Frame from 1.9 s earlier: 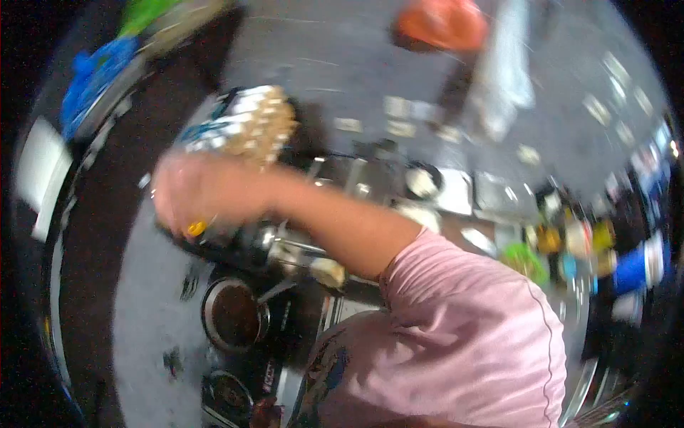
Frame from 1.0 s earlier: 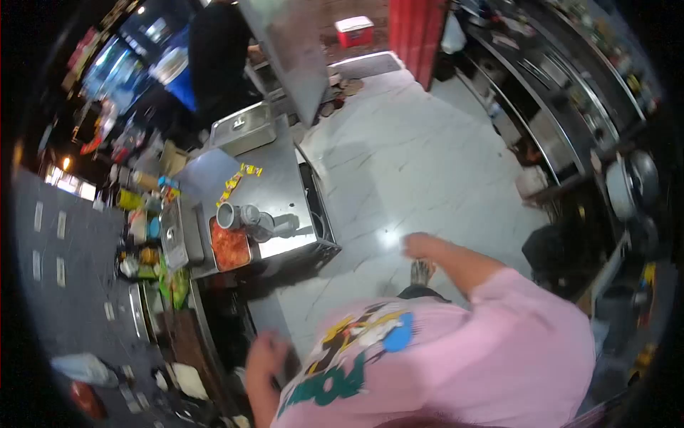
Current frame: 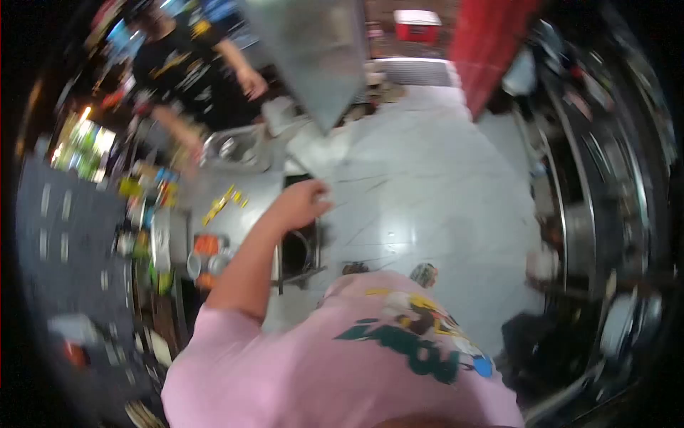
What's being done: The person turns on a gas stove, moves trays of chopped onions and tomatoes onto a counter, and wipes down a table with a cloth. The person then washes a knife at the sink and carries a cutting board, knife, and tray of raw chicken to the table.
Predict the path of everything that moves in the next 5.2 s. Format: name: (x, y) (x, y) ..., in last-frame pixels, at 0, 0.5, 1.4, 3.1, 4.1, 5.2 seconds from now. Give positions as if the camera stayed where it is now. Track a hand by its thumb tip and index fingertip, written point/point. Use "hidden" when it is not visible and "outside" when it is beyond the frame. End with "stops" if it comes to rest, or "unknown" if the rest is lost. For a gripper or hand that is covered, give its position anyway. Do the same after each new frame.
steel pan of yellow sauce: (618, 162) (618, 162) (618, 162) (618, 162) (620, 158) (621, 140)
long-handled metal ladle: hidden hidden hidden (627, 162) (627, 162) (626, 147)
left hand: (328, 203)/(323, 189) (248, 169)/(247, 170) (232, 133)/(227, 124) (501, 91)/(498, 92) (619, 136)/(619, 135) (630, 116)/(627, 115)
right hand: (463, 345)/(464, 349) (544, 245)/(541, 250) (467, 209)/(472, 215) (622, 193)/(621, 195) (638, 176)/(638, 176) (640, 178)/(639, 166)

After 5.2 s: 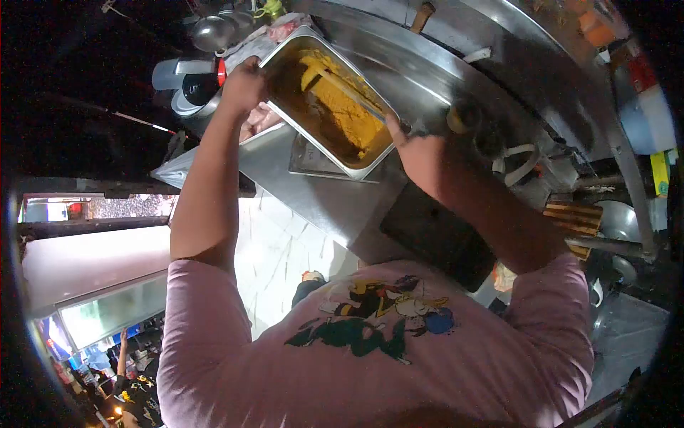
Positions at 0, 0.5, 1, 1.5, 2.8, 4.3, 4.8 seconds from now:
steel pan of yellow sauce: (328, 102) (332, 100) (335, 96) (333, 103) (334, 117) (346, 113) (378, 93)
long-handled metal ladle: (351, 93) (344, 94) (355, 103) (369, 129) (337, 82) (368, 109) (385, 109)
left hand: (273, 68)/(267, 75) (272, 74)/(265, 77) (268, 78)/(261, 77) (271, 81)/(266, 80) (283, 82)/(275, 81) (291, 85)/(290, 77) (330, 91)/(321, 90)
right hand: (413, 146)/(395, 118) (393, 149)/(376, 116) (409, 155)/(389, 125) (413, 152)/(410, 147) (382, 65)/(386, 56) (416, 130)/(426, 133) (424, 146)/(426, 138)

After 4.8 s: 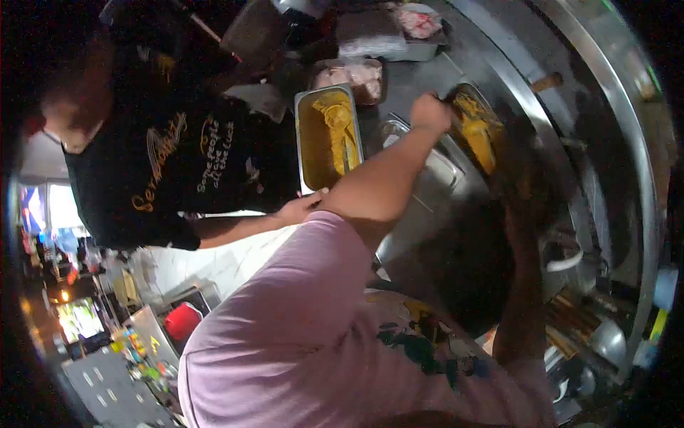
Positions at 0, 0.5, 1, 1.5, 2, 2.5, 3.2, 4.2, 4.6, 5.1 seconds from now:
long-handled metal ladle: (480, 148) (490, 154) (498, 159) (498, 159) (498, 159) (498, 159) (498, 159) (498, 159) (498, 159) hidden
left hand: (445, 106)/(435, 98) (438, 104)/(419, 101) (314, 196)/(342, 209) (327, 282)/(329, 275) (380, 246)/(380, 224) (495, 263)/(501, 265) (508, 280)/(508, 278) (463, 266)/(460, 263) (509, 330)/(518, 331) (361, 332)/(364, 324)
right hand: (500, 202)/(504, 196) (518, 192)/(519, 195) (449, 248)/(453, 245) (472, 323)/(467, 314) (540, 249)/(536, 243) (528, 247)/(534, 239) (494, 271)/(503, 261) (524, 255)/(534, 252) (545, 332)/(552, 319) (444, 318)/(454, 309)

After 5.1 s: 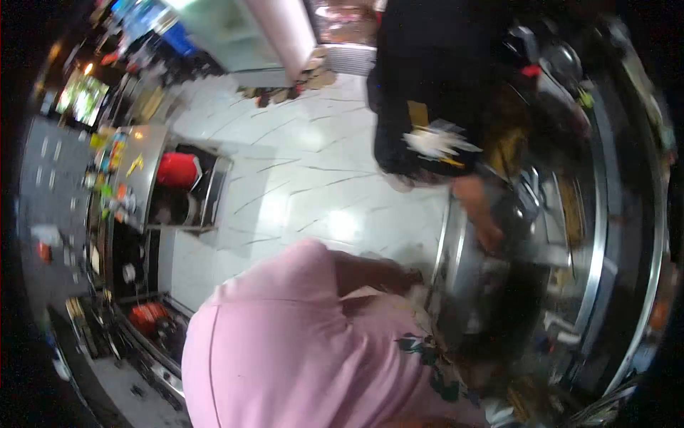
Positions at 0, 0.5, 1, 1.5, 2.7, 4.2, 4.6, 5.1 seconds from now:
black stove knob: hidden hidden (214, 414) (214, 414) (216, 412) (179, 397) stops
left hand: (415, 288)/(416, 284) (253, 311)/(256, 312) (248, 333)/(256, 334) (216, 409)/(225, 408) (226, 410)/(225, 407) (170, 334)/(174, 335) (124, 307)/(125, 307) (59, 293)/(59, 286)
right hand: (473, 322)/(479, 322) (314, 225)/(321, 225) (266, 191)/(269, 189) (187, 260)/(191, 259) (192, 283)/(196, 280) (183, 246)/(187, 242) (156, 245)/(162, 243) (133, 231)/(136, 232)

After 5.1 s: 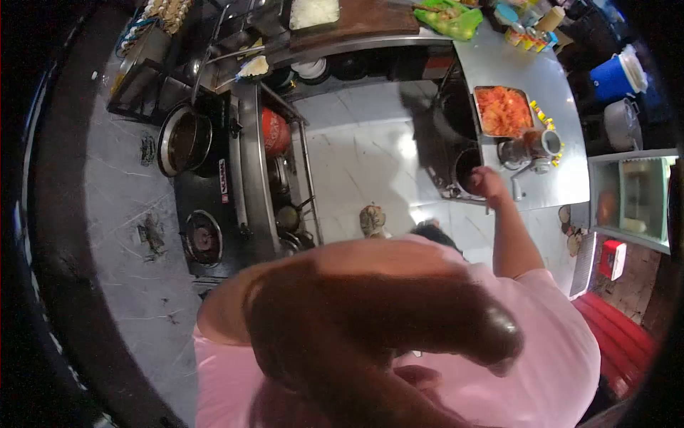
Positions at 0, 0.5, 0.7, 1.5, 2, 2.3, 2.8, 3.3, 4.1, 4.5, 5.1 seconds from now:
tray of chopped tomatoes: (503, 111) (505, 110) (505, 108) (501, 99) (482, 77) (469, 54) (450, 50) (417, 105) (333, 334) (313, 358) (270, 344)
tray of chopped onions: (314, 11) (314, 11) (314, 11) (314, 11) (315, 13) (319, 14) (342, 37) (348, 214) (363, 412) (353, 420) (335, 416)
left hand: (494, 389)/(537, 307) (433, 89)/(457, 62) (363, 77)/(364, 73) (320, 25)/(320, 27) (313, 31)/(316, 31) (308, 32)/(311, 33) (337, 66)/(339, 65) (364, 250)/(362, 242) (388, 412)/(384, 405) (385, 421)/(379, 417) (369, 414)/(364, 409)
right hand: (474, 166)/(471, 166) (490, 132)/(483, 133) (491, 129)/(484, 131) (487, 117)/(484, 116) (473, 98)/(470, 98) (467, 79)/(468, 78) (478, 75)/(467, 72) (469, 116)/(454, 115) (360, 332)/(358, 327) (332, 342)/(326, 339) (276, 329)/(279, 323)

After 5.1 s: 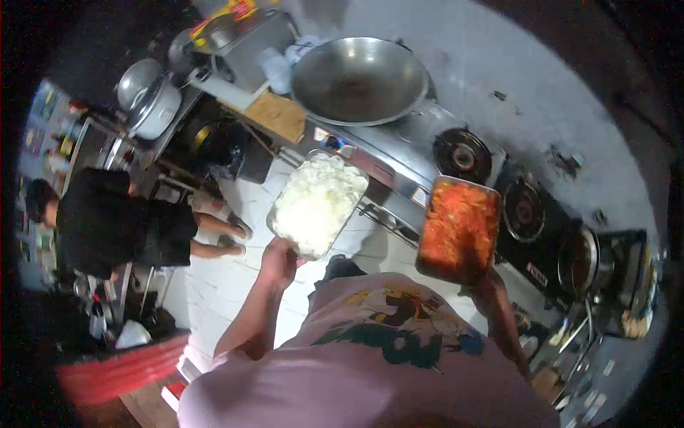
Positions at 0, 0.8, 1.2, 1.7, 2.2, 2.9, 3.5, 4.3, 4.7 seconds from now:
tray of chopped tomatoes: (458, 229) (282, 135) (239, 135) (223, 96) (207, 31) (225, 20) (233, 11) (187, 12) (187, 12)
tray of chopped onions: (317, 204) (204, 167) (200, 147) (188, 136) (175, 116) (173, 109) (172, 105) (174, 102) (160, 91)
left hand: (289, 235)/(295, 229) (200, 199)/(204, 195) (195, 177)/(198, 174) (183, 166)/(185, 163) (170, 145)/(173, 142) (169, 138)/(170, 136) (165, 133)/(167, 130) (165, 131)/(169, 128) (150, 117)/(155, 114)
right hand: (478, 271)/(470, 260) (313, 207)/(323, 184) (263, 182)/(266, 171) (246, 145)/(254, 139) (250, 43)/(246, 46) (263, 25)/(263, 27) outside/(276, 12) (212, 11)/(223, 8) (217, 19)/(223, 23)

